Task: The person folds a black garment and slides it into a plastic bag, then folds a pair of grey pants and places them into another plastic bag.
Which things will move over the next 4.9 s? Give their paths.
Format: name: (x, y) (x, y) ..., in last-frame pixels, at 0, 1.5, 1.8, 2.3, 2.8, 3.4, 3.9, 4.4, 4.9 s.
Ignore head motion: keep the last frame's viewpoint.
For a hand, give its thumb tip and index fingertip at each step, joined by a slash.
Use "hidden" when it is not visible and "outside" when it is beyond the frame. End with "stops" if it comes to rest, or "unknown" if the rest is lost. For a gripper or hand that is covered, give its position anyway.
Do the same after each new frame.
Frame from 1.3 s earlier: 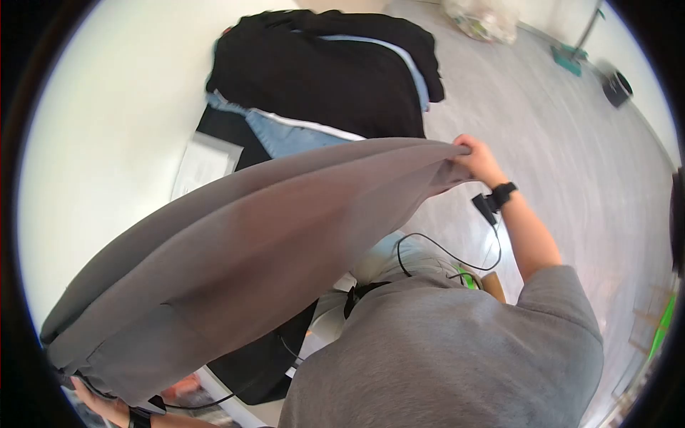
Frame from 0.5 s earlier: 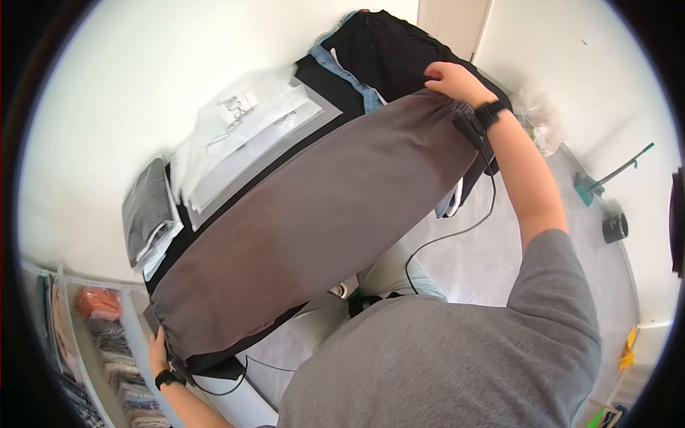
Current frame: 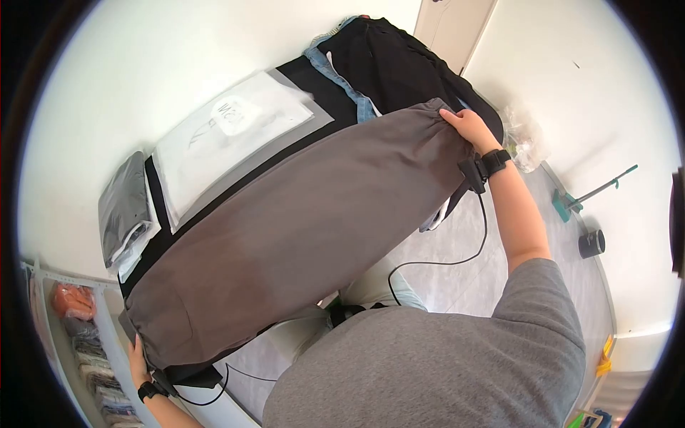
grey sweatpants: (305, 227) (246, 240) (251, 234) (246, 230) (243, 257) (240, 254) (242, 252) (248, 234) (268, 228)
left hand: (135, 334)/(136, 333) (220, 322)/(203, 301) (245, 295)/(240, 283) (221, 274)/(222, 284) (198, 338)/(194, 323) (244, 337)/(243, 327) (234, 333)/(228, 317) (221, 316)/(217, 321) (231, 329)/(226, 313)
right hand: (441, 112)/(453, 122) (356, 216)/(340, 196) (314, 251)/(307, 240) (270, 299)/(257, 278) (283, 353)/(254, 331) (297, 322)/(259, 317) (298, 297)/(269, 287) (312, 238)/(310, 233) (367, 212)/(347, 208)

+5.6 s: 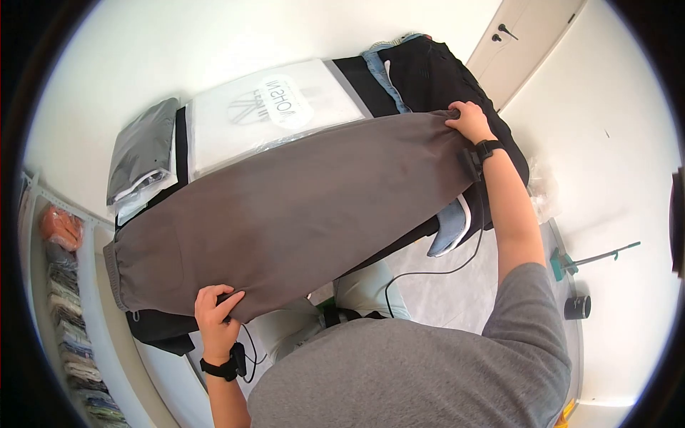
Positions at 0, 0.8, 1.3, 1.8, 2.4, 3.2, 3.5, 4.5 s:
grey sweatpants: (300, 209) (299, 205) (302, 210) (287, 216) (283, 218) (262, 230) (260, 225) (250, 215)
left hand: (237, 313)/(239, 295) (237, 312)/(239, 295) (236, 313)/(239, 294) (237, 311)/(240, 294) (235, 313)/(240, 295) (224, 309)/(230, 294) (219, 297)/(216, 290) (240, 274)/(227, 245)
right hand: (448, 122)/(449, 108) (455, 116)/(470, 113) (457, 122)/(471, 115) (324, 131)/(321, 131) (320, 130)/(320, 126) (283, 300)/(269, 265) (317, 269)/(302, 252) (308, 217)/(329, 212)

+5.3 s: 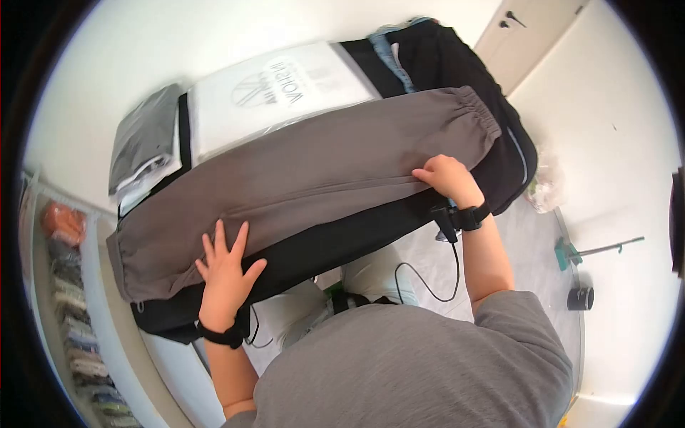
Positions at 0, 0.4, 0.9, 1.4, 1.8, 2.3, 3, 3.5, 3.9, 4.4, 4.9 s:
grey sweatpants: (316, 173) (318, 171) (301, 174) (283, 188) (275, 195) (273, 192) (225, 208) (194, 220) (198, 218) (218, 197) (266, 192)
right hand: (416, 173)/(427, 175) (482, 130)/(492, 135) (453, 99)/(445, 93) (332, 188)/(330, 161) (327, 200)/(327, 172) (414, 166)/(408, 159) (267, 207)/(256, 173) (254, 232)/(221, 205) (273, 214)/(247, 193) (281, 163)/(278, 146) (369, 205)/(361, 212)

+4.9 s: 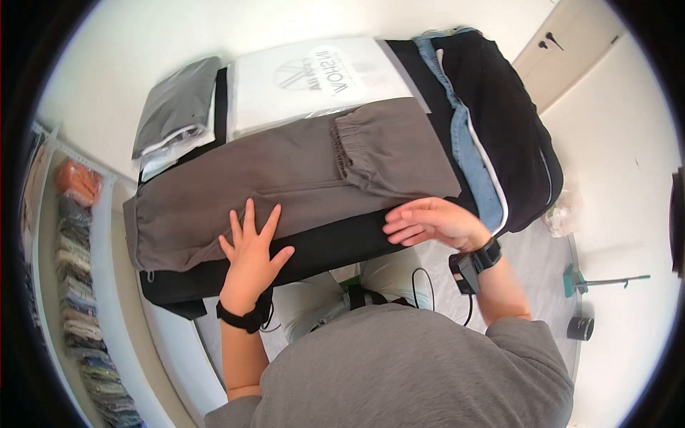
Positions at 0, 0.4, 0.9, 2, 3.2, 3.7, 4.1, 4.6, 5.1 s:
grey sweatpants: (305, 177) (315, 171) (329, 174) (325, 178) (329, 170) (325, 175) (321, 177) (320, 173) (243, 183)
right hand: (409, 204)/(399, 210) (417, 103)/(411, 97) (438, 176)/(425, 133) (455, 187)/(444, 159) (408, 130)/(406, 103) (447, 180)/(467, 176) (451, 178)/(458, 185) (402, 170)/(400, 161) (303, 213)/(276, 188)

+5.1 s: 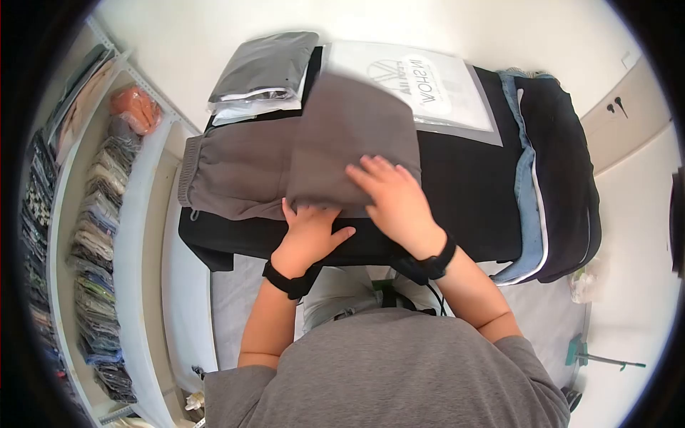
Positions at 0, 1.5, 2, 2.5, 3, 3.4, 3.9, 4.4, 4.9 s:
grey sweatpants: (326, 155) (309, 164) (309, 161) (312, 159) (305, 159) (308, 159) (305, 158) (308, 159) (324, 157)
left hand: (348, 231)/(345, 196) (213, 206)/(213, 197) (203, 204)/(204, 190) (182, 195)/(190, 185) (204, 187)/(196, 186) (207, 186)/(197, 186) (210, 183)/(198, 188) (211, 184)/(180, 191) (205, 134)/(176, 116)
right hand: (376, 201)/(360, 169) (343, 224)/(327, 185) unknown

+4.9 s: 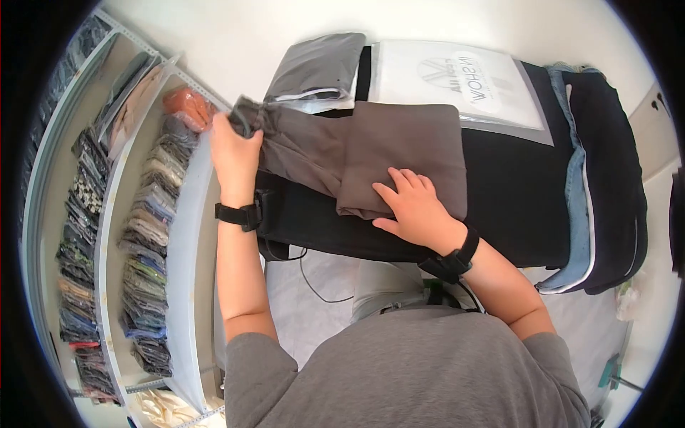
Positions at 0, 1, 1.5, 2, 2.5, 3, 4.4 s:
grey sweatpants: (375, 155) (404, 154) (401, 162) (391, 166) (381, 166) (387, 160) (471, 172)
left hand: (261, 133)/(231, 117) (354, 195)/(339, 158) (347, 197)/(337, 184) (344, 199)/(333, 198) (333, 203)/(329, 200) (339, 224)/(332, 213) (344, 141)/(343, 125)
right hand: (382, 219)/(378, 183) (452, 156)/(447, 139) (465, 148)/(471, 126) (343, 111)/(359, 107) (347, 96)/(356, 101) (364, 80)/(375, 81) (537, 199)/(510, 182)

